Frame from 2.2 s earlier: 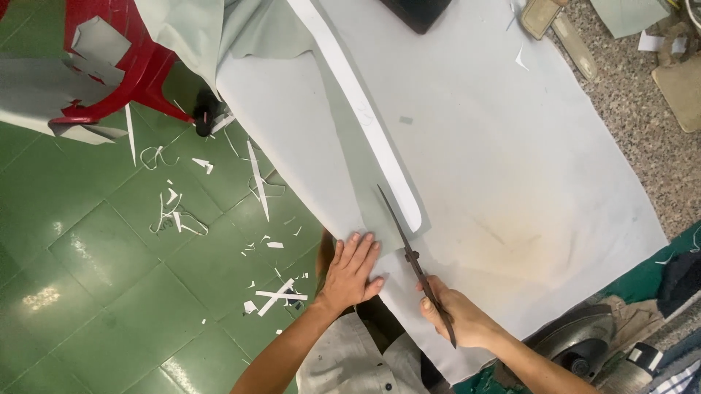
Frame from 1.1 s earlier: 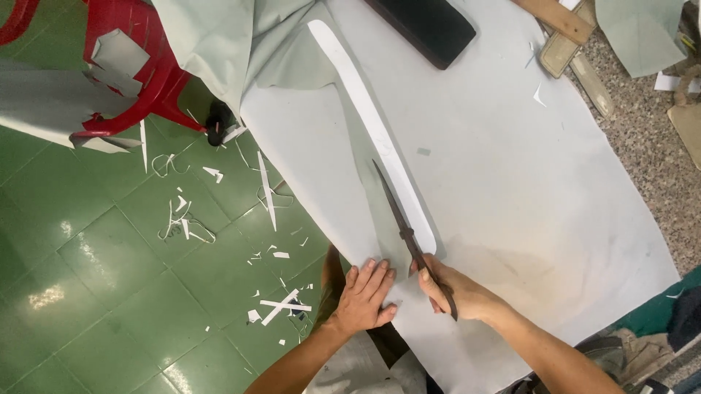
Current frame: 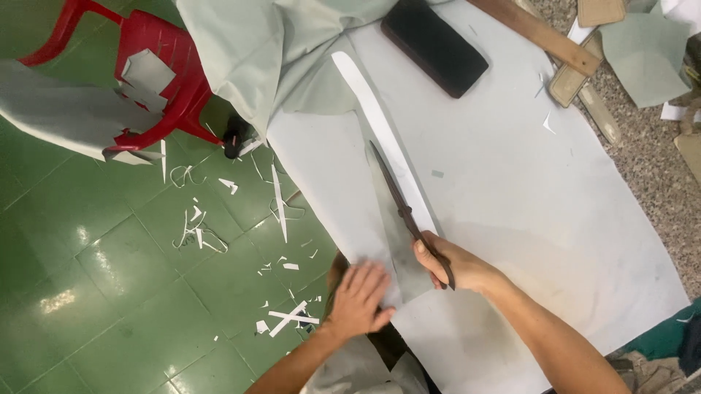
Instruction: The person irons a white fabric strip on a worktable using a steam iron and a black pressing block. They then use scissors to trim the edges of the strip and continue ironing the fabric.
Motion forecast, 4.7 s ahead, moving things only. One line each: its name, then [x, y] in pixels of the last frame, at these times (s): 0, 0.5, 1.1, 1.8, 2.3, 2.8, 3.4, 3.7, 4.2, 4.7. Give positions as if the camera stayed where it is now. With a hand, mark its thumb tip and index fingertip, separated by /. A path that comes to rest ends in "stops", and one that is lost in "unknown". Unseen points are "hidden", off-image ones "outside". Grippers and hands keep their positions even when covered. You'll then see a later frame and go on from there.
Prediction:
large black tailor's scissors: [404, 211] [407, 210] [408, 207] [451, 238] [439, 262] [418, 241] [417, 227] [401, 200] [399, 198] [388, 172]
white and grey-green collar strip: [395, 161] [395, 161] [395, 161] [420, 214] stops
large crumpled grey-green cloth: [268, 53] outside outside outside stops
narrow grey-green fabric offcut: [403, 260] [403, 260] [403, 260] [394, 223] [402, 250] stops
wide grey-green fabric offcut: [320, 95] [320, 95] [320, 95] [342, 129] stops
left hand: [395, 310]/[389, 275] [299, 48]/[266, 15] outside [433, 278]/[433, 239] [378, 193]/[371, 191] [382, 211]/[374, 213] [372, 188]/[357, 157] [365, 170]/[341, 138] [362, 168]/[340, 137] [359, 168]/[341, 138]
right hand: [413, 242]/[421, 262] [415, 244]/[416, 259] [415, 238]/[417, 242] [475, 279]/[455, 283] [463, 297]/[450, 309] [435, 277]/[418, 283] [436, 257]/[422, 269] [408, 230]/[401, 244] [402, 229]/[407, 244] [392, 200]/[392, 219]

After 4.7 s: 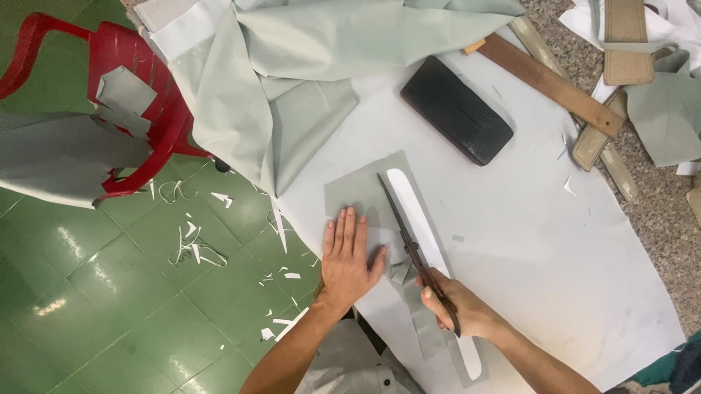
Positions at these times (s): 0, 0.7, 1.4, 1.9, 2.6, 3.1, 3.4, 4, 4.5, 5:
large black tailor's scissors: [412, 247] [468, 259] [510, 310] [507, 373] [476, 349] [487, 364] [493, 384] [506, 362] outside [688, 363]
white and grey-green collar strip: [438, 267] [438, 267] [450, 256] [523, 232] [481, 253] [467, 259] [465, 255] [504, 265] [577, 281] [526, 311]
wide grey-green fabric offcut: [355, 197] [288, 203] hidden hidden hidden hidden [289, 218] stops
left hand: [383, 245]/[363, 216] [308, 225]/[288, 203] [444, 165]/[439, 162] [571, 232]/[539, 244] [504, 254]/[451, 260] [489, 262]/[439, 260] [483, 257]/[443, 235] [530, 266]/[493, 248] [485, 337]/[494, 321] [596, 301]/[523, 277]
right hand: [422, 288]/[417, 292] [483, 309]/[455, 298] [491, 375]/[448, 326] outside/[439, 363] outside/[414, 356] outside/[425, 370] outside outside/[449, 379] [684, 366]/outside outside/[560, 347]

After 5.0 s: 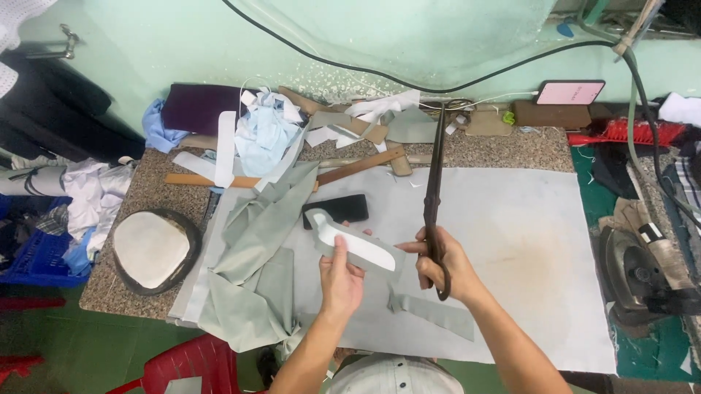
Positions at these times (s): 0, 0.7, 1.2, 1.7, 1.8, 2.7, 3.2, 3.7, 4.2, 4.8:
large black tailor's scissors: [432, 201] [395, 292] [397, 288] [410, 279] [416, 274] outside outside [377, 347] [378, 343] [454, 380]
white and grey-green collar strip: [350, 241] [331, 236] [335, 242] [321, 231] [256, 213] [309, 257] [401, 284] stops
narrow grey-green fabric offcut: [436, 314] [436, 314] [436, 314] [436, 314] [413, 282] outside stops
left hand: [341, 220]/[343, 234] [348, 232]/[344, 218] [352, 241]/[344, 232] [336, 237]/[331, 230] [279, 213]/[270, 213] [375, 274]/[375, 273] [423, 328]/[426, 321] [331, 289]/[323, 261] stops
right hand: [412, 260]/[418, 241] [417, 338]/[388, 317] [418, 336]/[396, 322] [427, 324]/[421, 319] [426, 317]/[430, 320] outside outside [370, 378]/[356, 384] [366, 373]/[356, 379] outside

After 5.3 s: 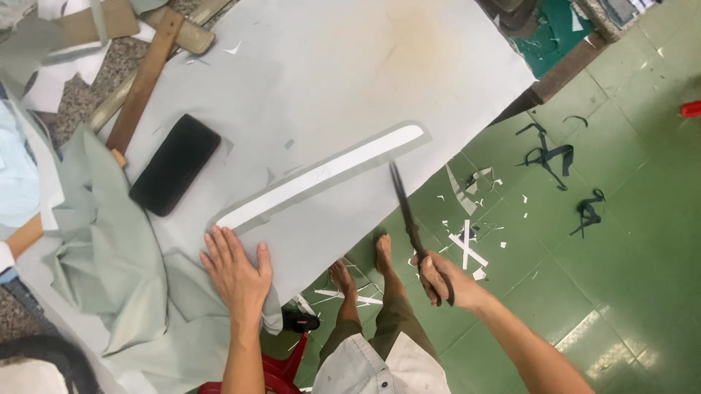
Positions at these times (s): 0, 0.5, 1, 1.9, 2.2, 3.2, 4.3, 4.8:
large black tailor's scissors: [412, 229] [384, 233] [316, 283] [323, 248] [325, 115] [238, 53] stops
white and grey-green collar strip: [319, 175] [319, 175] [319, 175] [319, 175] [321, 172] outside [337, 163] [318, 174]
steam iron: [515, 9] [515, 9] [515, 9] [515, 9] [515, 9] [515, 9] [515, 9] outside
left hand: [262, 246]/[226, 228] [260, 246]/[223, 229] [237, 259]/[208, 237] [228, 256]/[209, 237] [227, 226]/[213, 234] [138, 292]/[118, 291] [464, 136]/[446, 125] [307, 216]/[275, 214]
right hand: [426, 255]/[414, 273] [397, 262]/[387, 277] [323, 322]/[325, 326] [330, 291]/[338, 299] [335, 163]/[351, 141] [267, 198]/[241, 181] outside outside

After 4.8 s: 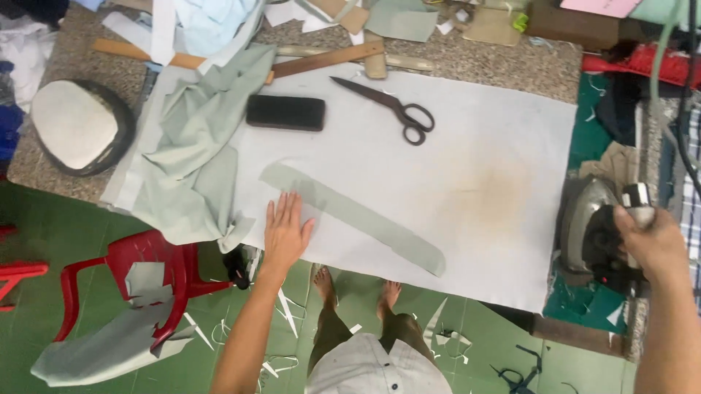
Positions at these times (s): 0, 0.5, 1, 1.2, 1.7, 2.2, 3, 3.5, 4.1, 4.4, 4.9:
steam iron: [597, 233] [427, 224] [302, 183] [283, 175] [289, 175] [285, 176] [291, 183] [285, 180] [273, 174] [275, 175] [283, 180]
black pressing block: [286, 113] [286, 113] [286, 113] [286, 113] [286, 113] [157, 105] [373, 231] [346, 215] [345, 214] [349, 216] [356, 218]
left hand: [312, 219]/[299, 197] [295, 206]/[286, 175] [221, 185]/[208, 168] [209, 182]/[199, 167] [276, 133]/[294, 107] [162, 132]/[155, 96] [397, 245]/[400, 223] [375, 235]/[373, 204] [378, 234]/[375, 205] [384, 233]/[383, 208] [389, 233]/[388, 209]
right hand: [619, 212]/[634, 221] [419, 215]/[433, 194] [264, 179]/[280, 159] [242, 169]/[256, 151] [242, 168]/[265, 156] [241, 166]/[266, 163] [247, 175]/[272, 168] [246, 176]/[266, 167] [231, 168]/[253, 160] [234, 165]/[254, 158] [241, 172]/[264, 165]

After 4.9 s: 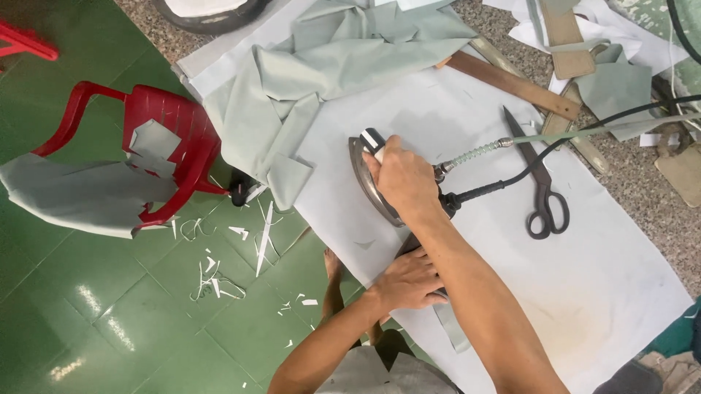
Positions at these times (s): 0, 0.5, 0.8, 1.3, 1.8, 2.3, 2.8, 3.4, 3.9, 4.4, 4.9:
steam iron: [389, 182] [390, 178] [395, 179] [396, 177] [395, 175] [396, 170] [426, 216] [435, 247] [452, 290] [472, 315] [478, 308]
black pressing block: [433, 268] [443, 269] [395, 282] [284, 86] [264, 45] [283, 73] [343, 133] [365, 156] stops
left hand: [447, 298]/[462, 275] [439, 286]/[436, 284] [386, 307]/[413, 291] [298, 115]/[296, 78] [315, 150]/[328, 141] [304, 98]/[303, 63] [350, 160]/[369, 135] [469, 370]/[466, 339] [475, 391]/[476, 351] [385, 274]/[394, 250] [352, 169]/[384, 139]
right hand: [365, 156]/[391, 163] [366, 154]/[390, 161] [364, 157]/[394, 162] [366, 161]/[393, 160] [365, 162]/[396, 162] [367, 156]/[391, 153] [395, 196]/[417, 202] [410, 229]/[435, 229] [435, 269]/[456, 274] [452, 296]/[471, 300] [447, 291]/[470, 297]

